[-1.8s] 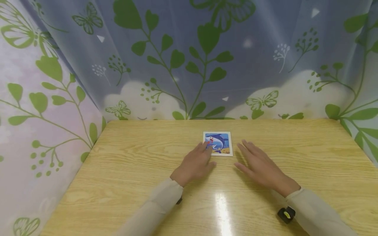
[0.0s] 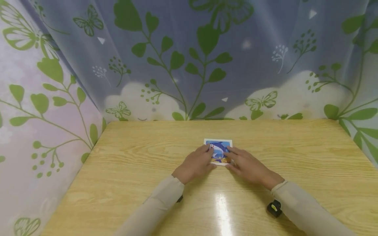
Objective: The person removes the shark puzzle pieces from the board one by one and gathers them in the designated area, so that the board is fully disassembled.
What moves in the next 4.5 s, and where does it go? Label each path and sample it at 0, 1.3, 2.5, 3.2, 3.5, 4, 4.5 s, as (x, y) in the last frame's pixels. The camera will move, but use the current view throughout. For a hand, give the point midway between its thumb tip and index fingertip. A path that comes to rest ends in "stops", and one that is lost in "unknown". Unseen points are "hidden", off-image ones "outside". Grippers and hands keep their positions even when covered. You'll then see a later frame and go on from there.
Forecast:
left hand: (213, 154) (212, 153) (209, 145) (209, 144) stops

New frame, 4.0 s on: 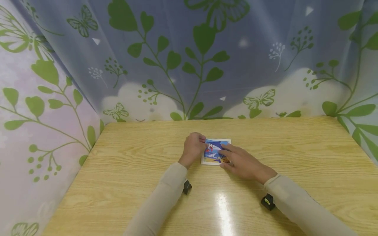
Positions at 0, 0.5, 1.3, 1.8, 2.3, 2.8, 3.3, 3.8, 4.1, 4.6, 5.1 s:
light blue shark-snout puzzle piece: (209, 144) (208, 143) (208, 143) (209, 143) (209, 143) (208, 142) (207, 141) (191, 141) (183, 144) (179, 145) (178, 145)
left hand: (206, 142) (206, 142) (206, 142) (207, 141) (209, 140) (208, 141) (205, 139) (189, 139) (181, 141) (178, 143) (180, 142)

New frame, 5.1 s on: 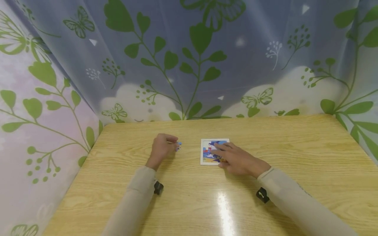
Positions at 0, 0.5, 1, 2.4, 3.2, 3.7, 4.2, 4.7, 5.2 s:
red and blue shark-mouth puzzle piece: (207, 151) (207, 151) (207, 152) (205, 150) (185, 152) (176, 154) stops
left hand: (179, 142) (200, 146) (205, 149) (201, 145) (183, 147) (174, 149) (173, 150) (175, 149) (186, 150)

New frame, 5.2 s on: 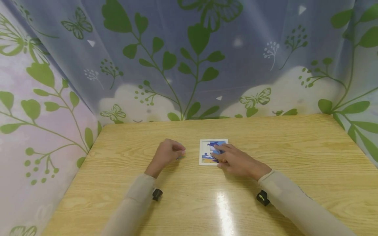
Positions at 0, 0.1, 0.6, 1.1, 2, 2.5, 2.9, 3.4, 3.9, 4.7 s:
blue and yellow corner puzzle piece: (206, 159) (206, 159) (206, 159) (206, 159) (206, 158) (192, 157) (180, 160) (173, 162) stops
left hand: (185, 150) (189, 150) (203, 155) (203, 156) (202, 153) (189, 153) (178, 156) (171, 159) (171, 161) (178, 155)

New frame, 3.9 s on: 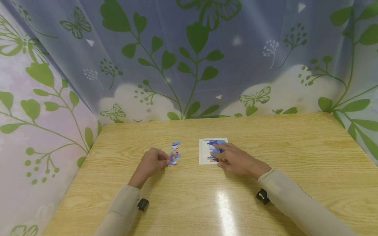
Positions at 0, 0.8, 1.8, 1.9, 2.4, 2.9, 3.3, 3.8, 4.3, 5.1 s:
dark blue shark-back puzzle piece: (213, 143) (213, 143) (214, 143) (214, 143) (214, 143) (214, 143) (205, 144) (190, 145) (186, 145) (186, 145)
left hand: (170, 160) (178, 154) (209, 145) (210, 145) (210, 144) (208, 142) (200, 142) (185, 143) (182, 143) (197, 145)

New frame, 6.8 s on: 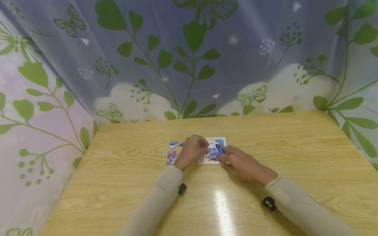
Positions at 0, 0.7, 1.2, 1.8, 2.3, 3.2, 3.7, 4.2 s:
white and blue shark-belly puzzle piece: (212, 149) (205, 149) (189, 151) (181, 153) (183, 154) (179, 152) stops
left hand: (208, 147) (201, 144) (187, 147) (180, 151) (183, 149) (208, 155) stops

